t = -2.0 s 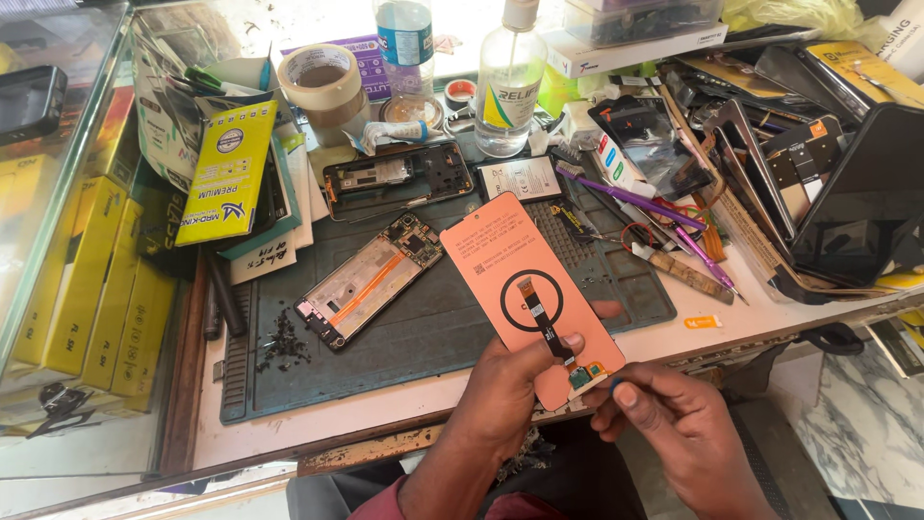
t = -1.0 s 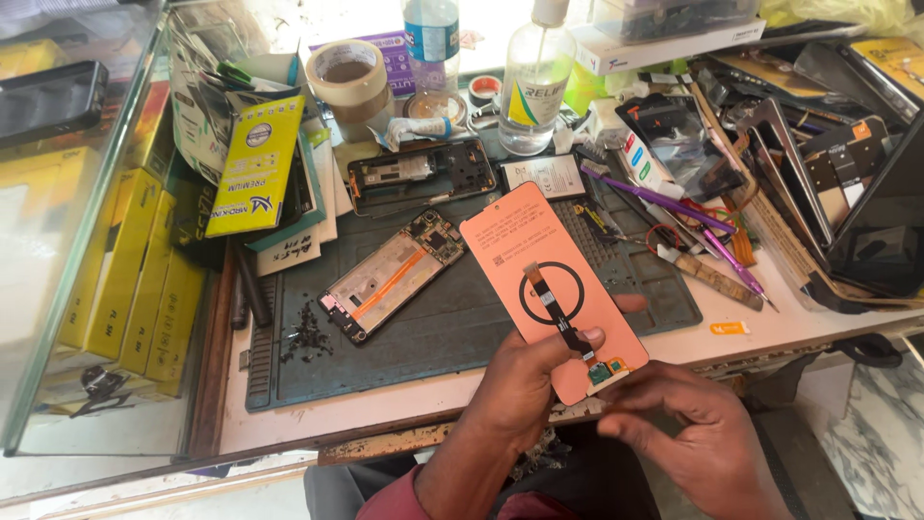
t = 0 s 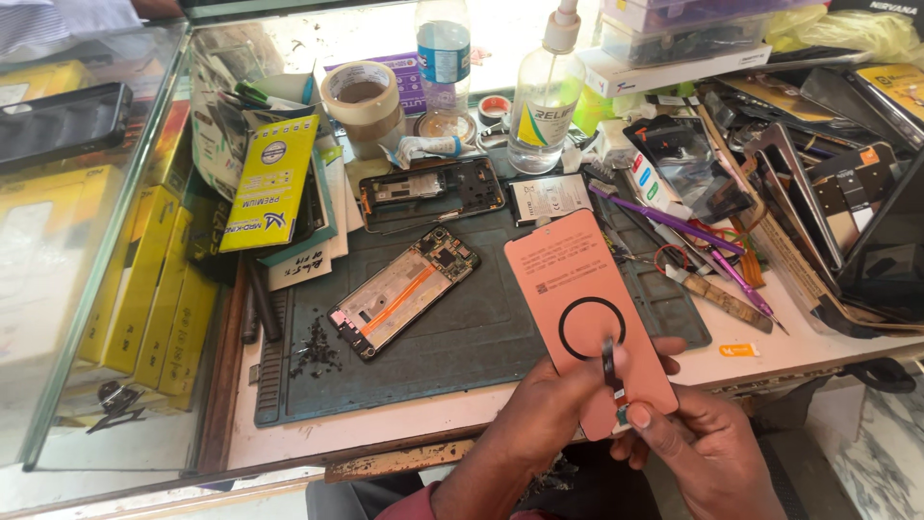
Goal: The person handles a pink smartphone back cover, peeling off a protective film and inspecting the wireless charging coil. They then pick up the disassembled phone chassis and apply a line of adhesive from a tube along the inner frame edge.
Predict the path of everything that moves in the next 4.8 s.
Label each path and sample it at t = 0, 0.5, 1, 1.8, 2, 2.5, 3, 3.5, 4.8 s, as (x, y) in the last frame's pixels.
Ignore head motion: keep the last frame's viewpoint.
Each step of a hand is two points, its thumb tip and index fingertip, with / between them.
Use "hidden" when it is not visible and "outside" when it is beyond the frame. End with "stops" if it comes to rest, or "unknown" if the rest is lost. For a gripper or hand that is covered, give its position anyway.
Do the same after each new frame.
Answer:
pink-backed phone panel: (591, 322) (601, 331) (619, 339) (571, 310) (574, 312) (574, 314) (518, 294) (524, 300) (629, 297)
left hand: (619, 341)/(669, 349) (638, 378)/(639, 362) (634, 370)/(635, 359) (588, 326)/(590, 317) (589, 329)/(591, 319) (586, 328)/(591, 321) (534, 310)/(532, 306) (541, 316)/(542, 316) (597, 367)/(583, 309)
right hand: (646, 413)/(624, 401) (657, 418)/(636, 401) (648, 425)/(642, 412) (643, 418)/(624, 388) (641, 416)/(619, 391) (643, 410)/(625, 398) (670, 408)/(641, 380) (666, 383)/(653, 351) (650, 374)/(677, 286)

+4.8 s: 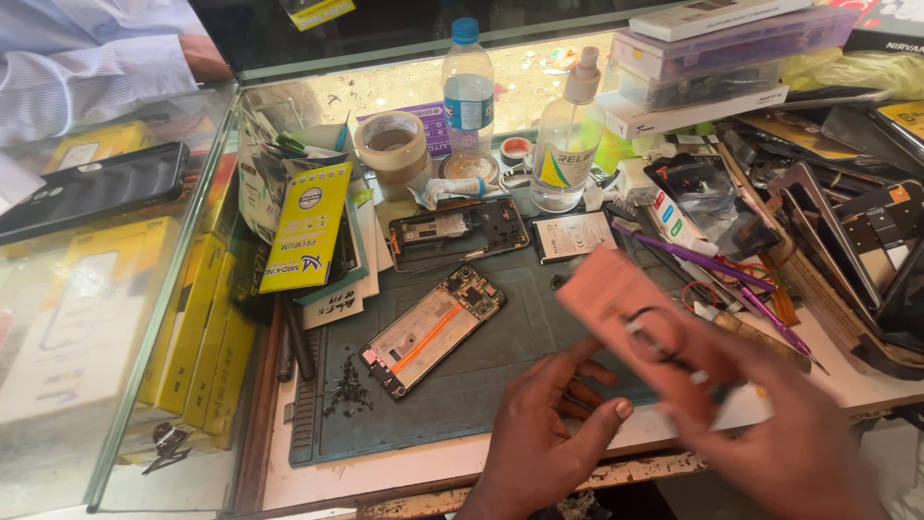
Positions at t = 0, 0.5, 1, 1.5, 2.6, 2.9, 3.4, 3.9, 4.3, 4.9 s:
pink-backed phone panel: (650, 332) (751, 269) (778, 272) (760, 286) (756, 305) (663, 338) (622, 350) stops
yellow screen protector packet: (306, 225) (306, 225) (306, 225) (315, 198) (638, 358) (617, 364) (609, 365) stops
left hand: (619, 407)/(603, 346) (634, 428)/(632, 378) (439, 249)/(375, 214) (335, 230)/(309, 229) (589, 386)/(616, 344) (567, 388)/(561, 349) (549, 390)/(534, 360) (549, 390)/(532, 358) (547, 392)/(531, 362) (545, 392)/(531, 366)
right hand: (675, 412)/(698, 322) (752, 338)/(800, 270) (774, 343)/(795, 312) (763, 357)/(823, 284) (786, 387)/(825, 308) (715, 408)/(723, 315) (672, 410)/(665, 336) (660, 417)/(652, 333) (652, 405)/(648, 320) (667, 403)/(666, 324)

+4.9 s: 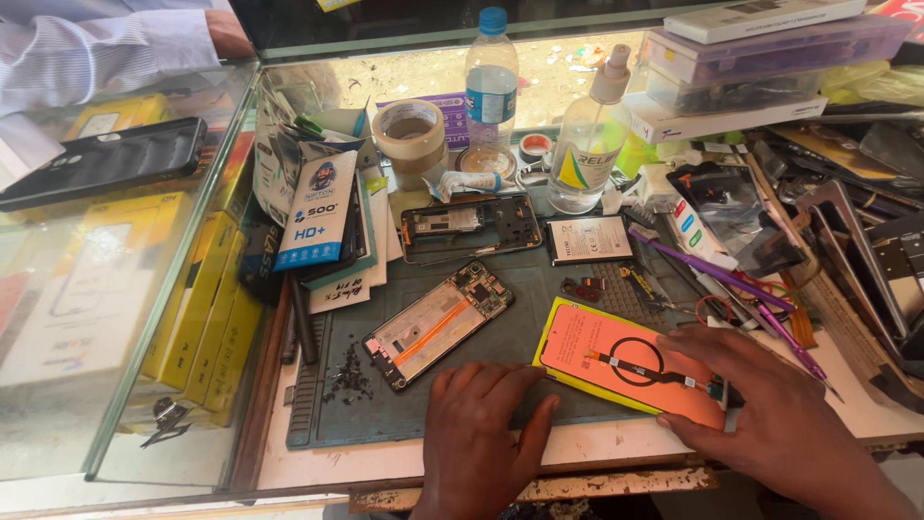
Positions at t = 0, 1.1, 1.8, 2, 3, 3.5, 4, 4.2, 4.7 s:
pink-backed phone panel: (632, 363) (623, 366) (625, 366) (626, 365) (632, 357) (659, 352) (665, 346) (665, 346) (657, 348)
yellow screen protector packet: (616, 380) (608, 388) (611, 385) (612, 384) (617, 374) (644, 368) (654, 358) (654, 358) (645, 359)
left hand: (549, 404)/(537, 377) (559, 433)/(552, 400) (556, 422)/(543, 388) (548, 410)/(535, 376) (543, 409)/(529, 375) (555, 414)/(539, 381) (551, 410)/(540, 378) (522, 361)/(502, 322) (569, 375)/(546, 341)
right hand: (676, 424)/(679, 342) (670, 424)/(681, 332) (663, 428)/(673, 331) (662, 430)/(671, 332) (661, 420)/(674, 328) (686, 412)/(706, 321) (641, 430)/(649, 404) (630, 432)/(639, 427) (657, 403)/(678, 310)

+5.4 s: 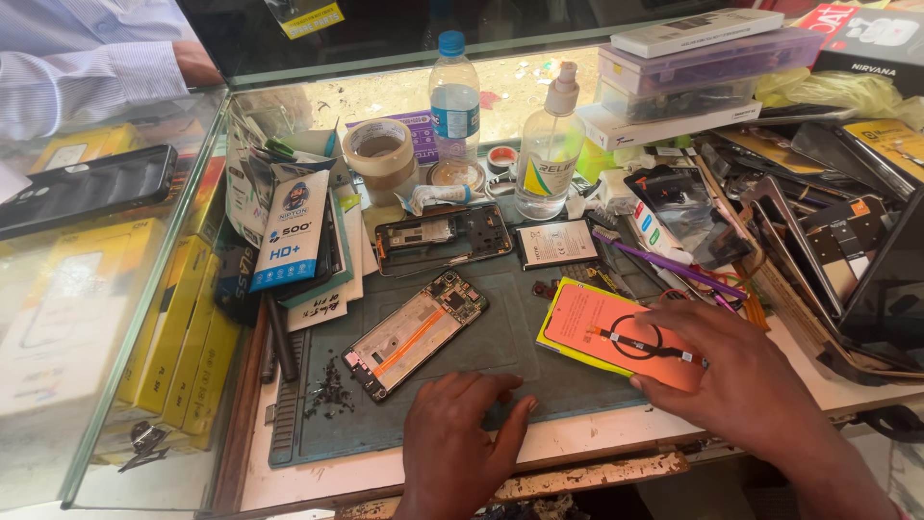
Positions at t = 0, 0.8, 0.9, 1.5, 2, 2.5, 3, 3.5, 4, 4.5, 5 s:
pink-backed phone panel: (628, 337) (670, 209) (669, 211) (681, 227) stops
yellow screen protector packet: (615, 348) (662, 212) (661, 214) (680, 231) stops
phone chassis with circuit board: (416, 334) (416, 334) (416, 334) (416, 334) (416, 334) (416, 334) (416, 334) (432, 318) (436, 326) (448, 349) (461, 349)
blue and white glue tube: (437, 196) (437, 196) (437, 196) (437, 196) (440, 191) (443, 185) (524, 247) (542, 317) (525, 368) (514, 364) (514, 364)
small white glue cap: hidden hidden hidden hidden hidden hidden hidden (577, 233) (518, 281) (503, 282) (488, 283)
left hand: (525, 403)/(514, 387) (526, 420)/(515, 407) (525, 421)/(514, 407) (467, 358)/(447, 328) (421, 203)/(425, 202) (425, 180)/(427, 189) (492, 234)/(479, 238) (456, 338)/(424, 281) (458, 346)/(429, 282) (474, 376)/(462, 303) (485, 383)/(475, 309)
right hand: (638, 385)/(643, 314) (657, 244)/(696, 253) (657, 247)/(693, 259) (579, 349)/(595, 259) (552, 300)/(545, 284) (557, 289)/(554, 282) (551, 287)/(568, 238) (553, 288)/(553, 272) (533, 330)/(549, 321) (518, 325)/(518, 291) (522, 320)/(518, 323)

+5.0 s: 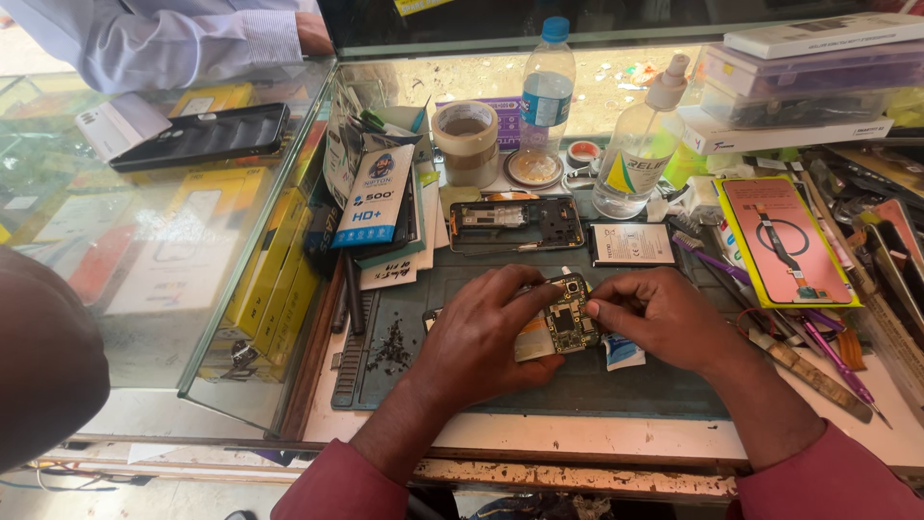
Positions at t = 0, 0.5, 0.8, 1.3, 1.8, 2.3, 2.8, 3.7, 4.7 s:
phone chassis with circuit board: (537, 326) (536, 322) (538, 324) (554, 321) (544, 288) (485, 303) (488, 344) (523, 365) (528, 366)
blue and white glue tube: (619, 345) (619, 345) (619, 345) (619, 345) (619, 345) (619, 345) (619, 345) (602, 269) (591, 260)
small white glue cap: (566, 270) (566, 270) (566, 270) (566, 270) (566, 270) (566, 270) (566, 270) hidden (603, 266)
left hand: (555, 364)/(556, 290) (553, 362)/(557, 287) (558, 366)/(566, 281) (560, 361)/(583, 301) (563, 334)/(568, 266) (452, 264)/(491, 231) (447, 295)/(489, 274) (511, 324)/(542, 289) (533, 315)/(556, 308)
right hand: (594, 312)/(589, 315) (598, 304)/(585, 312) (596, 303)/(585, 307) (602, 298)/(589, 304) (620, 273)/(603, 270) (600, 288)/(601, 283) (610, 287)/(606, 267) (615, 220)/(620, 237) (601, 252)/(622, 276)

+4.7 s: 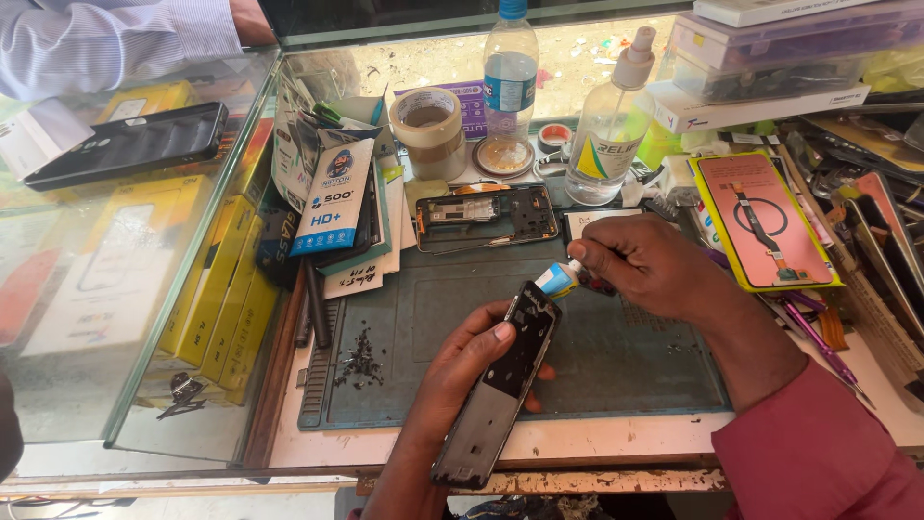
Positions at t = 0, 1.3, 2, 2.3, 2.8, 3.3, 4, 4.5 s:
phone chassis with circuit board: (497, 386) (497, 380) (494, 378) (494, 378) (491, 380) (489, 377) (480, 362) (486, 363)
blue and white glue tube: (554, 282) (552, 283) (544, 282) (543, 279) (546, 273) (546, 268) (613, 199) (662, 248)
small white glue cap: (576, 264) (578, 264) (603, 247) (627, 263) (641, 288) (638, 289) stops
left hand: (503, 323)/(529, 312) (511, 320)/(535, 309) (504, 320)/(528, 306) (502, 319)/(525, 305) (493, 317)/(521, 304) (471, 313)/(519, 295) (439, 295)/(510, 283) (448, 298)/(516, 287)
right hand: (573, 249)/(597, 273) (580, 276)/(570, 266) (613, 255)/(601, 243) (634, 277)/(617, 257) (649, 294)/(624, 288) (575, 294)/(562, 268) (649, 187)/(609, 144) (661, 266)/(643, 241)

